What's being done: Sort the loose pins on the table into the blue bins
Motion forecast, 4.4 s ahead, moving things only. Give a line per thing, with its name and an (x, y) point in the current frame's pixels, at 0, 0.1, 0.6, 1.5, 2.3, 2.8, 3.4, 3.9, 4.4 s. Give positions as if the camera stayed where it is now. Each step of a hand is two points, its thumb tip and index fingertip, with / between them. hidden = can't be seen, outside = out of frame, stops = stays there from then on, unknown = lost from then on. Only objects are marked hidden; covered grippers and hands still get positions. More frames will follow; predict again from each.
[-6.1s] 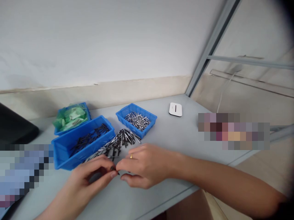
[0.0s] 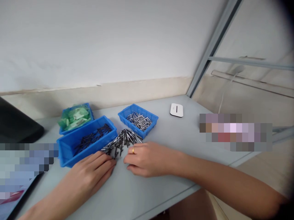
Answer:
black pin: hidden hidden hidden (119, 160) (120, 167) (119, 174) (116, 172) (119, 173) (118, 168)
left hand: (113, 167)/(117, 166) (113, 166)/(115, 164) (112, 164)/(112, 161) (114, 167)/(118, 163) (115, 171)/(120, 169) (116, 172)/(119, 177) (116, 174)/(114, 181) (116, 176)/(121, 178) (115, 171)/(119, 171)
right hand: (128, 167)/(131, 165) (128, 167)/(131, 165) (128, 167)/(132, 165) (125, 166)/(127, 159) (121, 172)/(127, 166) (119, 181)/(127, 170) (119, 176)/(117, 168) (125, 170)/(127, 169) (124, 166)/(128, 165)

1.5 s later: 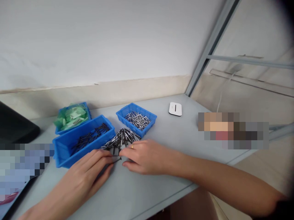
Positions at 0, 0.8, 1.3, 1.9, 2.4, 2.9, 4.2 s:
black pin: (117, 159) (118, 167) (117, 174) (114, 172) (117, 173) (116, 168) (116, 169)
left hand: (112, 167)/(116, 162) (113, 171)/(118, 169) (114, 172)/(117, 177) (114, 174)/(112, 181) (114, 176)/(119, 178) (113, 170)/(117, 171) (111, 169)/(113, 176)
right hand: (124, 166)/(125, 159) (119, 171)/(125, 166) (117, 181)/(125, 170) (117, 176)/(115, 168) (123, 170)/(125, 169) (122, 166)/(126, 165) (119, 173)/(119, 166)

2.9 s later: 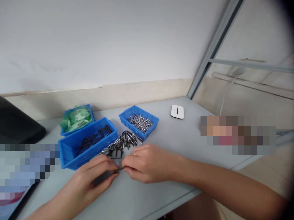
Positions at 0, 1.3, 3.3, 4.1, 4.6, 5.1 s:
left hand: (116, 172)/(119, 173) (114, 171)/(115, 177) unknown
right hand: (125, 168)/(129, 167) (121, 175)/(122, 168) (126, 167)/(128, 165) (127, 168)/(129, 167) (127, 171)/(129, 169) (127, 171)/(129, 169)

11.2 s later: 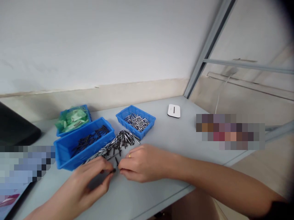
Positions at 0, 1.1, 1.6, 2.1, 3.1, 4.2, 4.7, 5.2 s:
left hand: (110, 173)/(114, 175) (113, 175)/(120, 175) (113, 175)/(121, 174) (114, 177)/(120, 177) (114, 175)/(119, 177) (114, 173)/(114, 181) (116, 174)/(112, 181) (116, 176)/(115, 182)
right hand: (120, 173)/(125, 171) (119, 176)/(125, 170) (119, 176)/(125, 171) (119, 177)/(126, 171) (119, 177)/(126, 171) (115, 182)/(123, 172) (114, 183)/(115, 169) (119, 173)/(119, 169)

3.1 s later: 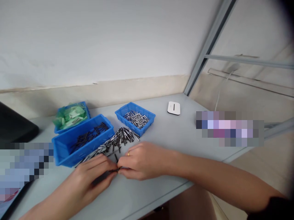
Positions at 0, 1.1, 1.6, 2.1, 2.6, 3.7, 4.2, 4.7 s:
black pin: (117, 170) (116, 173) (115, 172) (115, 172) (113, 166) (115, 163) (114, 161) (114, 164)
left hand: (114, 173)/(118, 174) (114, 171)/(114, 178) (115, 172)/(112, 179) (116, 174)/(115, 179) (113, 167)/(115, 175) (113, 168)/(114, 171) (111, 165)/(113, 165) (113, 166)/(114, 168)
right hand: (119, 174)/(125, 169) (114, 179)/(122, 170) (113, 180)/(114, 167) (118, 170)/(119, 167) (119, 166)/(121, 163) (119, 163)/(122, 160) (120, 162)/(121, 159) (116, 168)/(119, 163)

